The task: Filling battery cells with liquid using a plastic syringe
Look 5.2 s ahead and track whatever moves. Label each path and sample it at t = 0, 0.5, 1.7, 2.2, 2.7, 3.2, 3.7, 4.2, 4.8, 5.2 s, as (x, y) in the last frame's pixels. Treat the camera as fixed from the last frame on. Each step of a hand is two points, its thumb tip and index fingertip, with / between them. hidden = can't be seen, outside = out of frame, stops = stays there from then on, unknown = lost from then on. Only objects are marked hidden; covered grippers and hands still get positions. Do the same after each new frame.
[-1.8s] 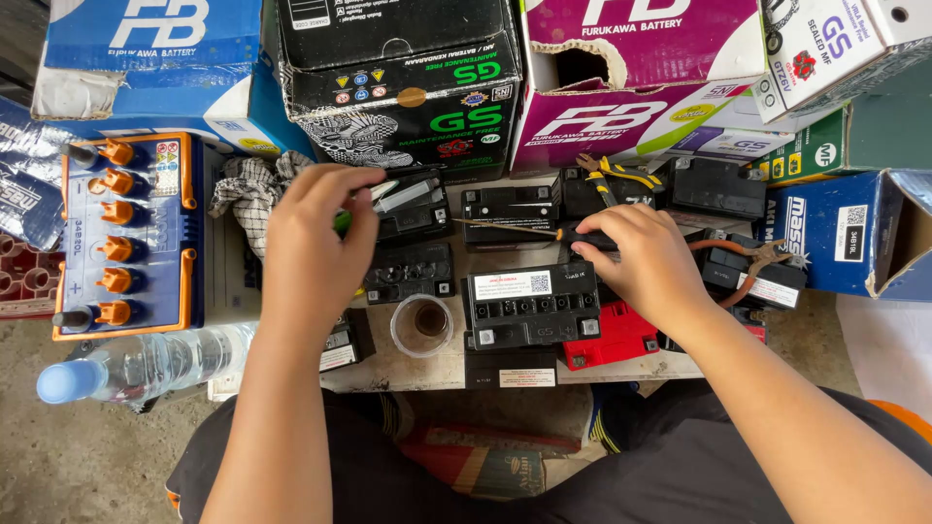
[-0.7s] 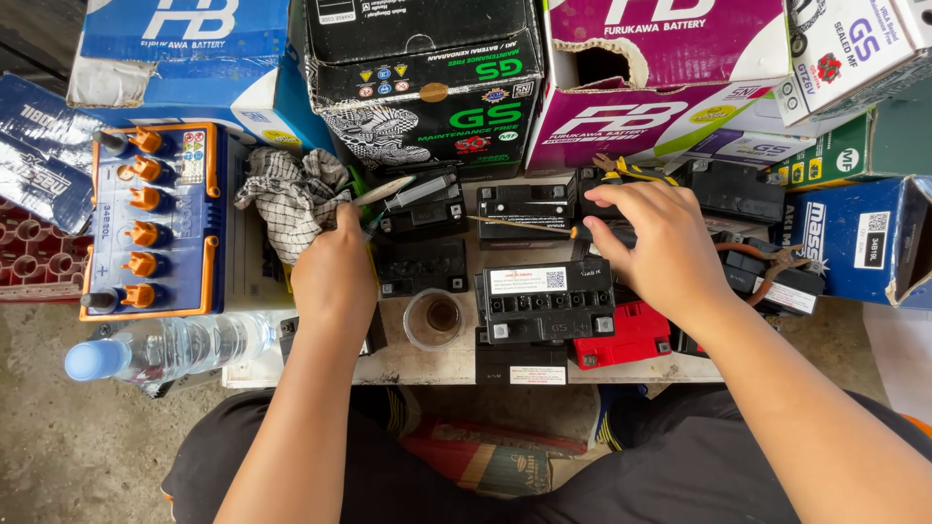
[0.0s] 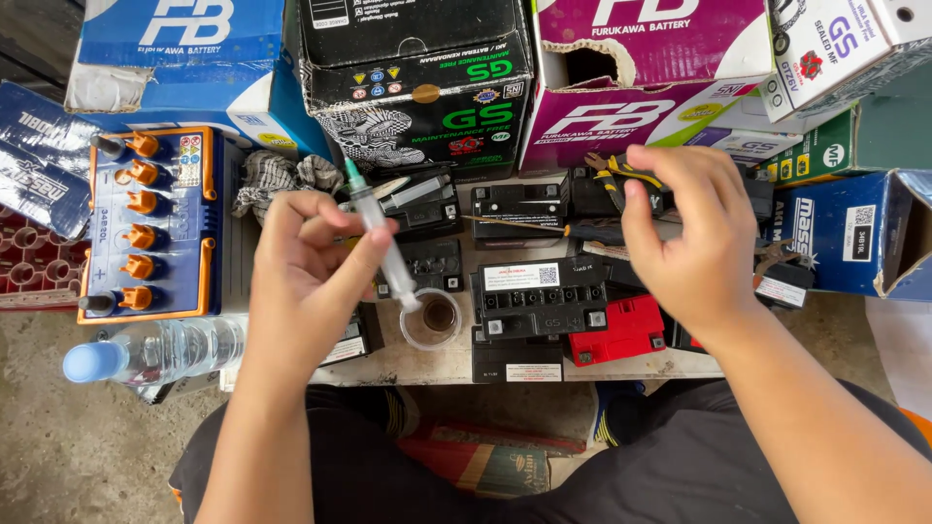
clear plastic syringe with green needle hub: (382, 240) (506, 280) (534, 221) (533, 222) (531, 222) (521, 230) (510, 238) stops
left hand: (381, 236)/(341, 220) (492, 273)/(503, 238) (512, 268)/(532, 231) (511, 267)/(531, 230) (511, 266)/(532, 233) (502, 269)/(526, 231) (504, 280)/(519, 246) (502, 279)/(513, 250) (504, 278)/(507, 257) (502, 280)/(497, 264)
right hand: (631, 178)/(624, 151) (509, 343)/(502, 336) (562, 205)/(538, 177) (556, 210)/(538, 180) (552, 213)/(534, 181) (536, 230)/(516, 198) (519, 244)/(502, 210) (513, 240)/(498, 211) (507, 231)/(501, 208) (509, 230)/(501, 204)

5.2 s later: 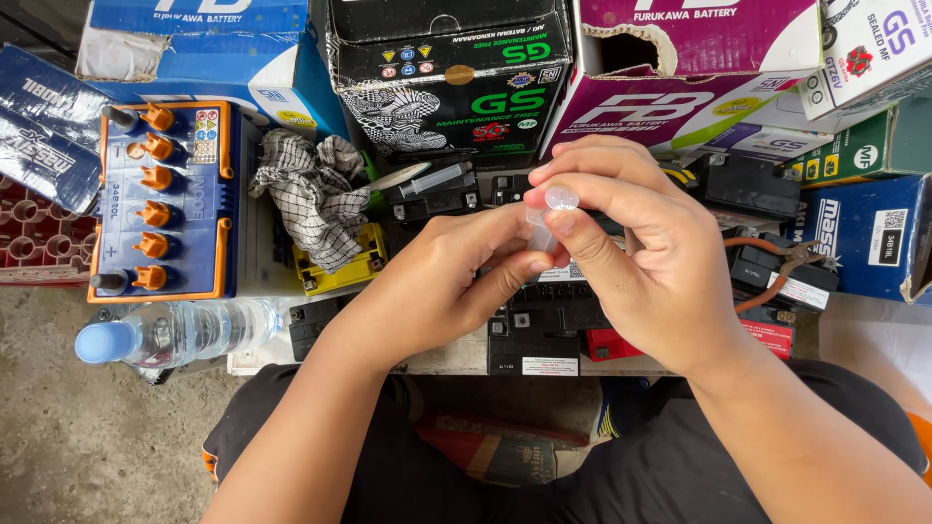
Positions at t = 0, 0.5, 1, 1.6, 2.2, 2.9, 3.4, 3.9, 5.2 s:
left hand: (537, 271)/(532, 255) (543, 273)/(561, 222) (576, 271)/(600, 221) (559, 286)/(557, 270) (512, 183)/(569, 265) (543, 191)/(604, 199) (539, 188)/(569, 254) (535, 184)/(583, 249) (528, 181)/(575, 255)
right hand: (551, 219)/(542, 192) (560, 229)/(533, 203) (548, 224)/(538, 194) (550, 219)/(533, 206) (554, 215)/(548, 194) (565, 203)/(555, 179) (560, 198)/(558, 177) (561, 190)/(559, 171) (556, 171)/(557, 158)

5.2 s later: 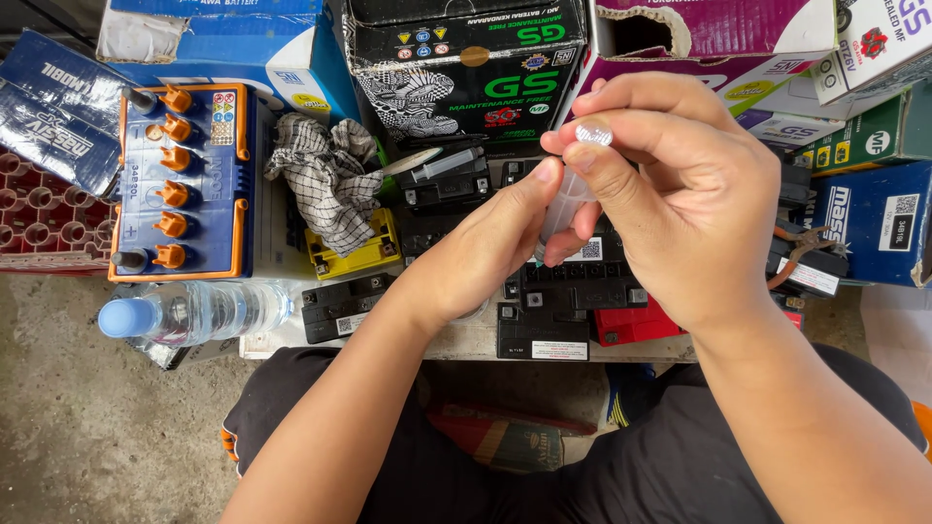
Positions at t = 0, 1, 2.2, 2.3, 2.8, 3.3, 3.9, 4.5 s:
clear plastic syringe with green needle hub: (565, 201) (566, 201) (575, 196) (575, 196) (576, 194) (579, 189) (582, 185) (583, 181)
left hand: (544, 159)/(588, 236) (538, 167)/(587, 222) (553, 169)/(607, 205) (553, 172)/(607, 205) (552, 171)/(607, 212) (555, 176)/(613, 211) stops
right hand: (572, 149)/(573, 135) (567, 147)/(577, 127) (579, 133)/(590, 115) (582, 130)/(592, 112) (585, 124)/(592, 107) (586, 125)/(600, 103) (587, 112)/(604, 93) (593, 94)/(608, 69)

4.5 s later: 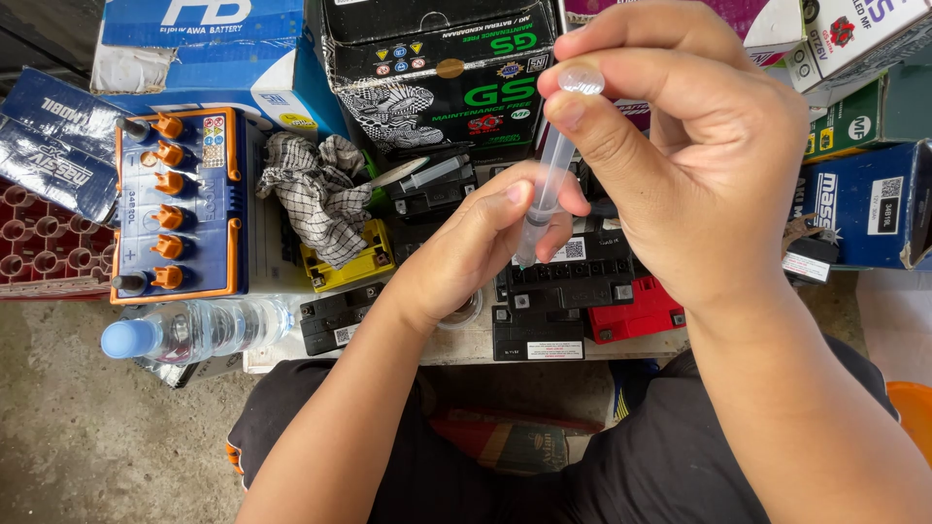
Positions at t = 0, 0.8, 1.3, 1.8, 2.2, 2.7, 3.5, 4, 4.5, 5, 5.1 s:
clear plastic syringe with green needle hub: (549, 182) (551, 178) (550, 198) (495, 310) (871, 503) outside (896, 451) (890, 443) (883, 434) stops
left hand: (522, 181)/(577, 210) (519, 186)/(575, 213) (519, 206)/(571, 215) (550, 308)/(585, 256) (833, 484)/(901, 473) (908, 488)/outside (898, 442)/outside (873, 421)/(925, 412) (863, 431)/(876, 426) (879, 431)/(883, 430) (877, 432)/(882, 430)
right hand: (549, 99)/(562, 75) (556, 97)/(571, 69) (556, 161)/(576, 64) (689, 421)/(743, 265) outside/(895, 434) outside/(928, 445) (853, 489)/(894, 413) (848, 449)/(887, 417) (835, 428)/(881, 413) (845, 425)/(874, 414) (847, 426)/(875, 415)

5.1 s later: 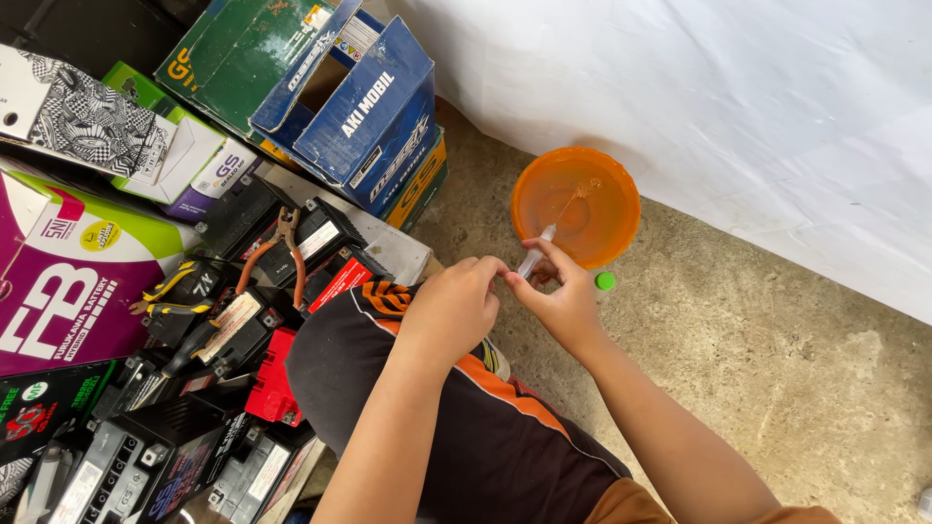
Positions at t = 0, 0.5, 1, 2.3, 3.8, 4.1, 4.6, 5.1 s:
clear plastic syringe with green needle hub: (534, 255) (528, 251) (541, 251) (537, 256) (551, 246) (538, 239) (507, 230) (432, 242)
left hand: (482, 292)/(503, 274) (481, 287)/(493, 270) (480, 286)/(495, 270) (488, 283)/(503, 267) (495, 280)/(509, 266) (491, 270)/(498, 253) (457, 300)/(459, 280) (441, 458)/(454, 429)
right hand: (509, 279)/(525, 246) (507, 271)/(518, 241) (524, 265)/(532, 240) (519, 270)/(524, 253) (539, 251)/(534, 244) (515, 260)/(526, 234) (518, 237)/(519, 202) (471, 231)/(456, 156)

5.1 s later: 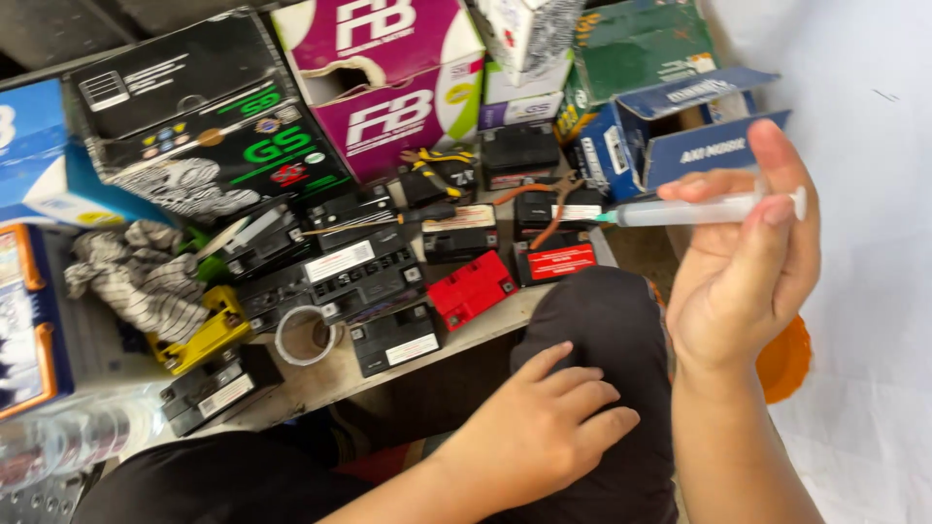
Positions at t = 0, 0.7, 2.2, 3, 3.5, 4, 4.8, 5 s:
clear plastic syringe with green needle hub: (699, 211) (441, 224) (314, 267) (219, 316) (151, 350) (132, 377) (97, 387) (94, 385)
left hand: (605, 435)/(626, 410) (367, 222)/(367, 195) (268, 246)/(274, 222) (206, 332)/(202, 300) (183, 378)/(182, 350) (166, 394)/(171, 371) (141, 408)/(129, 387) (139, 405)/(128, 388)
right hand: (779, 207)/(770, 129) (456, 178)/(403, 160) (312, 249)/(278, 224) (211, 314)/(189, 294) (137, 366)/(105, 341) (110, 395)/(84, 381) (78, 406)/(65, 387) (67, 400)/(61, 386)

